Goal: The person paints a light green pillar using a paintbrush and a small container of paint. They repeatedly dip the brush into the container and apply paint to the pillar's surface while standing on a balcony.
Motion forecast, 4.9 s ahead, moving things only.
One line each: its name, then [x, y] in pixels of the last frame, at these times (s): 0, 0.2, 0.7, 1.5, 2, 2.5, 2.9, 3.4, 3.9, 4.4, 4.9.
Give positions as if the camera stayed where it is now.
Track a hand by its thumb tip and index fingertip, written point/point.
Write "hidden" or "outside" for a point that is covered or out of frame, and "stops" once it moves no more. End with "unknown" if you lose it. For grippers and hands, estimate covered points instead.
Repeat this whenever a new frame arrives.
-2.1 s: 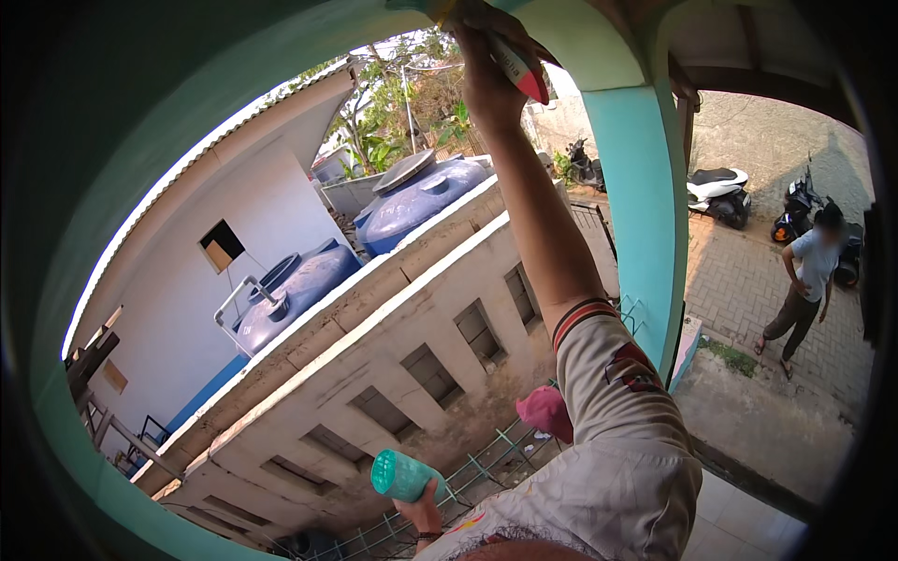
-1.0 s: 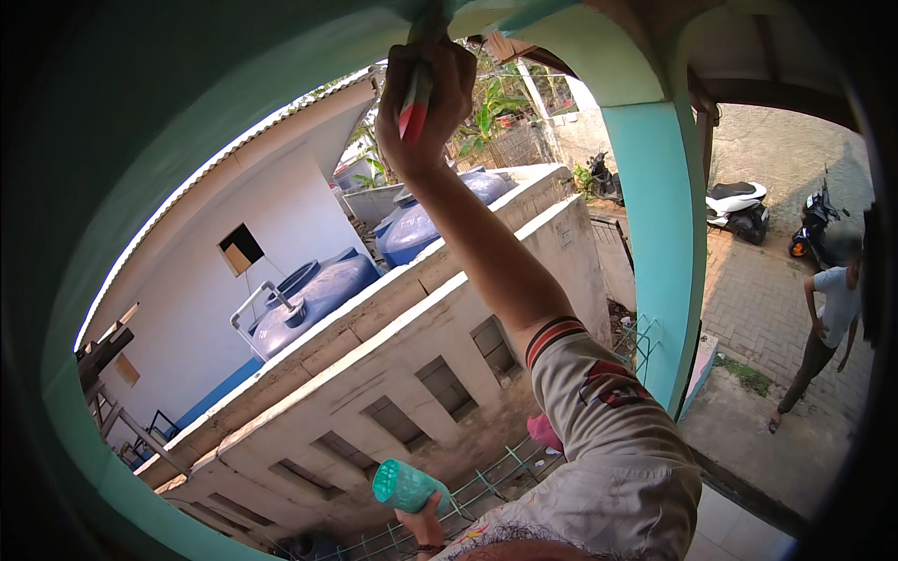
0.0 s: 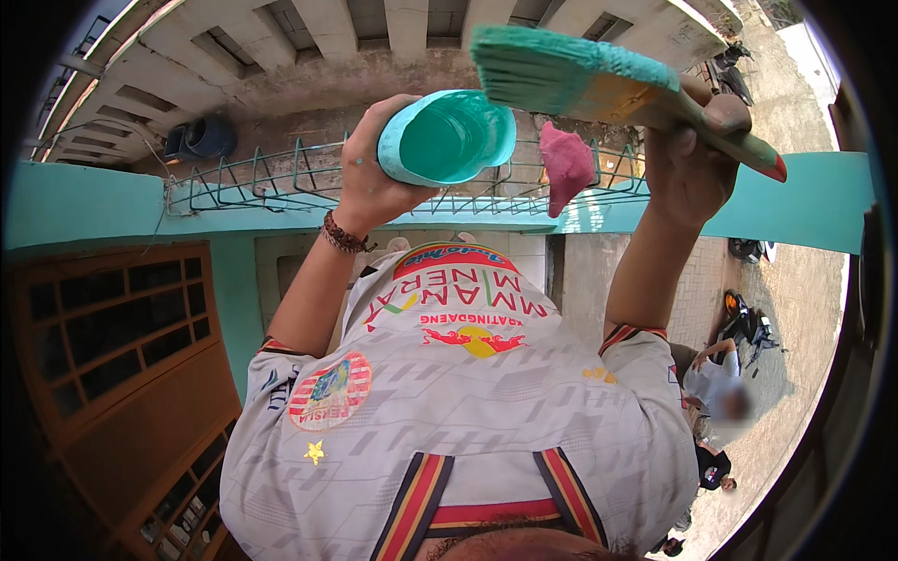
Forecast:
paintbrush with red-tipped handle: [631, 95] [547, 129] [399, 152] [450, 107] [488, 84] [596, 74] [735, 112] hidden hidden hidden hidden
small turquoise paint container: [446, 139] [433, 147] [396, 151] [409, 116] [448, 114] [489, 111] [504, 113] [460, 127] [436, 118] [403, 129] [407, 125]
left hand: [443, 176]/[421, 103] [433, 178]/[408, 108] [417, 176]/[383, 105] [418, 172]/[407, 98] [435, 159]/[440, 80] [481, 163]/[490, 85] [501, 169]/[513, 114] [474, 181]/[470, 123] [460, 171]/[448, 116] [431, 174]/[411, 120] [439, 184]/[414, 113]
right hand: [669, 138]/[700, 101] [548, 166]/[552, 140] [418, 165]/[386, 159] [453, 119]/[419, 101] [496, 110]/[486, 72] [627, 80]/[629, 66] [739, 130]/[741, 132] unknown

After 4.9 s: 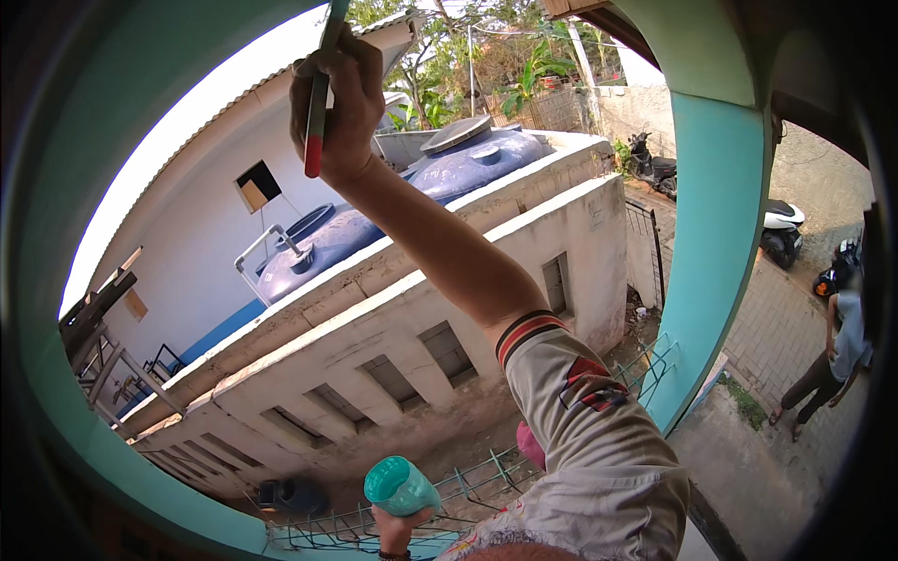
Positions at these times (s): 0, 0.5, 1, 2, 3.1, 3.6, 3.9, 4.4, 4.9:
paintbrush with red-tipped handle: [324, 70] [506, 37] [382, 44] [335, 59] [401, 345] [399, 345] [368, 368] [306, 157] [122, 274]
small turquoise paint container: [401, 488] [391, 501] [386, 501] [356, 526] [358, 520] [348, 493] [338, 480] [345, 520] [313, 524]
left hand: [435, 515]/[405, 480] [425, 520]/[395, 493] [421, 522]/[391, 494] [389, 544]/[368, 525] [395, 533]/[361, 511] [385, 512]/[356, 486] [376, 502]/[345, 473] [381, 534]/[346, 509] [350, 536]/[322, 518]
right hand: [294, 76]/[310, 57] [483, 29]/[489, 25] [363, 27]/[375, 23] [332, 57]/[343, 50] [402, 344]/[410, 336] [404, 345]/[409, 335] [378, 372]/[382, 359] [283, 149]/[298, 138] [133, 298]/[127, 294]

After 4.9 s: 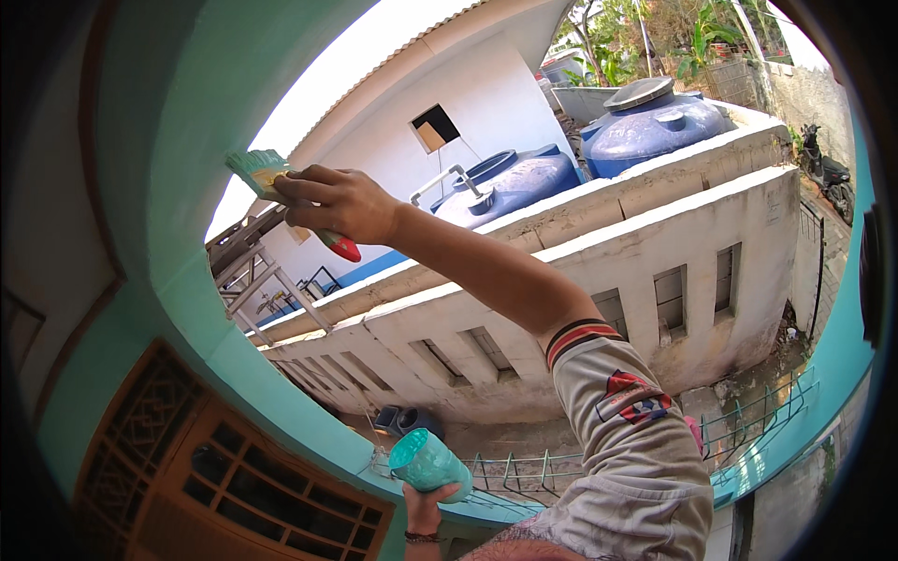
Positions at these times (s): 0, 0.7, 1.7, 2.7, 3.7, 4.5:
paintbrush with red-tipped handle: [290, 196] [327, 135] [581, 373] [494, 425] [480, 412] [481, 429]
small turquoise paint container: [428, 466] [435, 449] [532, 451] [529, 439] [518, 428] [517, 451]
left hand: [459, 487]/[439, 462] [460, 474]/[440, 441] [538, 472]/[527, 439] [533, 454]/[522, 411] [523, 455]/[517, 411] [513, 475]/[510, 433]
right hand: [300, 221]/[295, 216] [311, 148]/[308, 146] [580, 375]/[589, 363] [492, 430]/[486, 420] [485, 421]/[473, 410] [484, 440]/[479, 428]

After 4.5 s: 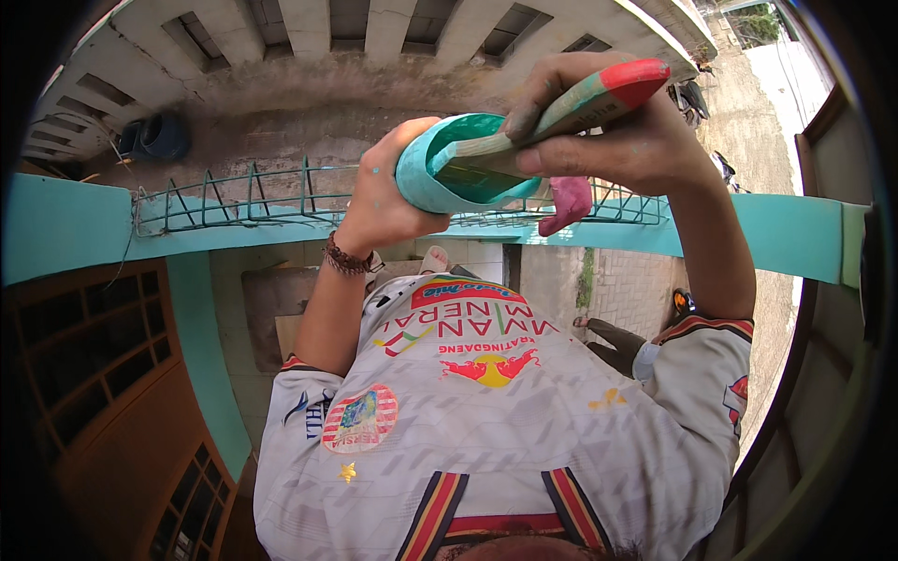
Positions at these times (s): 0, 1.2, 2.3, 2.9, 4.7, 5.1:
paintbrush with red-tipped handle: [526, 137] [596, 167] [797, 206] hidden hidden hidden
small turquoise paint container: [463, 164] [488, 160] [454, 114] [455, 107] stops
left hand: [450, 207]/[449, 128] [470, 212]/[492, 121] [470, 132]/[439, 103] [477, 128]/[444, 97] [470, 120]/[436, 92] [470, 123]/[433, 95]
right hand: [531, 164]/[521, 132] [603, 182]/[603, 154] [793, 214]/[796, 217] unknown

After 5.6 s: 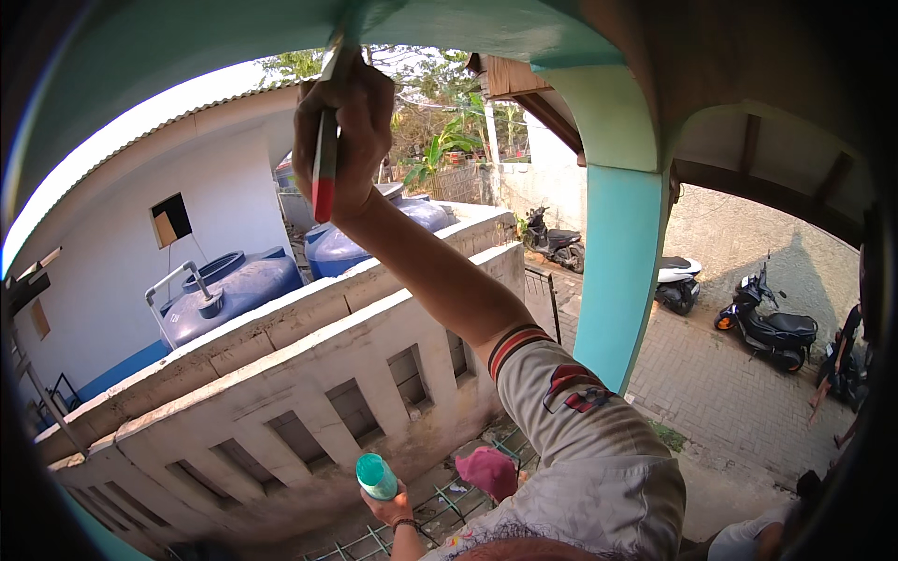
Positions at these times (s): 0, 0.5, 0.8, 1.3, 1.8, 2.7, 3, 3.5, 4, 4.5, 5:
paintbrush with red-tipped handle: [333, 98] [566, 97] [427, 84] [585, 92] [422, 106] [428, 159] [510, 384] [612, 467] [622, 400] [576, 408] [412, 153]
right hand: [302, 102]/[313, 98] [548, 90]/[558, 95] [416, 58]/[428, 59] [569, 82]/[581, 92] [402, 92]/[418, 88] [417, 170]/[425, 167] [514, 384]/[518, 377] [620, 456]/[620, 458] [617, 398]/[625, 391] [569, 402]/[579, 392] [447, 163]/[389, 168]

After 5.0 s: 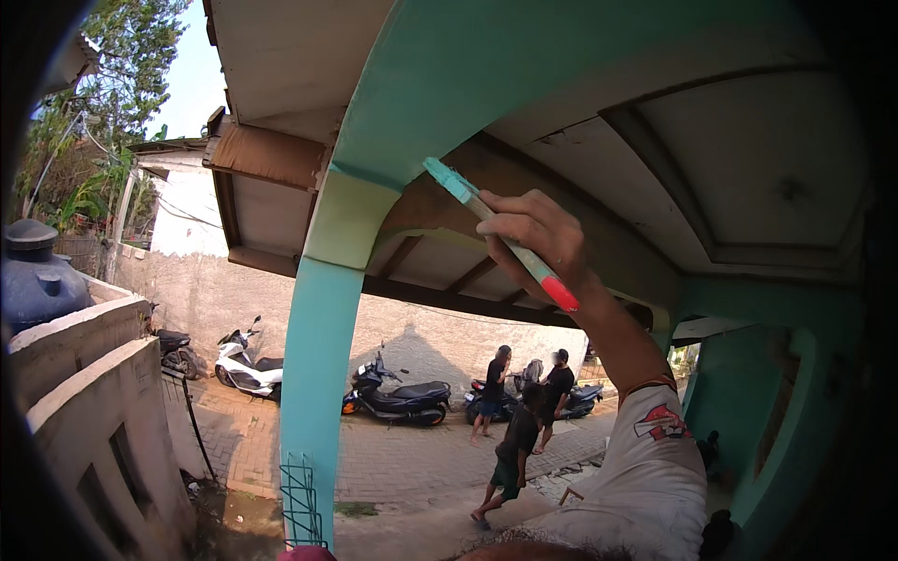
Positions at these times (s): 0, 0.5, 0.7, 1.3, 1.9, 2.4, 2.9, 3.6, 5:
paintbrush with red-tipped handle: [497, 229] [781, 113] [524, 125] hidden [360, 384] [398, 470] [439, 435] [440, 503] [431, 452]
small turquoise paint container: hidden hidden hidden hidden outside outside [384, 512] [396, 530] [379, 503]
right hand: [485, 237]/[482, 228] [739, 63]/[731, 51] [510, 150]/[494, 138] [793, 61]/[792, 56] [380, 395]/[378, 390] [403, 467]/[400, 466] [457, 432]/[450, 415] [443, 500]/[436, 499] [433, 458]/[427, 453]

